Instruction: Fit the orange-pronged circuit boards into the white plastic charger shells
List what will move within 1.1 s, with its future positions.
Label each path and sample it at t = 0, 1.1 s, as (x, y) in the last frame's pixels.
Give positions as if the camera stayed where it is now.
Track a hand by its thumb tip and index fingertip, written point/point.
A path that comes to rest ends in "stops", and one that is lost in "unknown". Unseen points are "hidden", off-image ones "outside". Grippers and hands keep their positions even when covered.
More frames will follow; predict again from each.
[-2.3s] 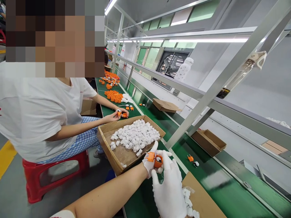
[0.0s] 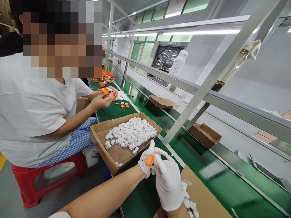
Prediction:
orange charger shell with wired plug and circuit board: (151, 160) (162, 136)
left hand: (153, 139)/(166, 154) (160, 117)/(174, 121)

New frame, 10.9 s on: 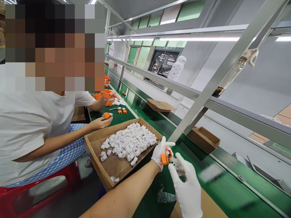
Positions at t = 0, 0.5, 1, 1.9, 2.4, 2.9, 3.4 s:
orange charger shell with wired plug and circuit board: (166, 157) (166, 157) (169, 162) (183, 167) (180, 171) (167, 167) (182, 164)
left hand: (167, 136)/(174, 144) (168, 134)/(182, 143) (171, 137)/(183, 143) (161, 131)/(177, 136) (159, 133)/(179, 138) (157, 131)/(172, 133) (155, 133)/(151, 127)
right hand: (171, 164)/(175, 154) (174, 166)/(180, 154) (176, 167)/(183, 155) (189, 161)/(178, 156) (186, 166)/(178, 159) (166, 171)/(163, 165) (182, 164)/(181, 162)

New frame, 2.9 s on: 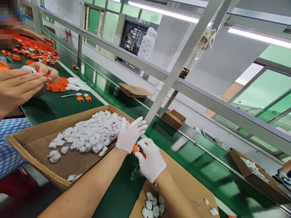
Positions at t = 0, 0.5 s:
orange charger shell with wired plug and circuit board: (138, 151) (154, 144)
left hand: (125, 117)/(143, 118) (124, 120)/(120, 114)
right hand: (137, 154)/(134, 150) (154, 144)/(154, 142)

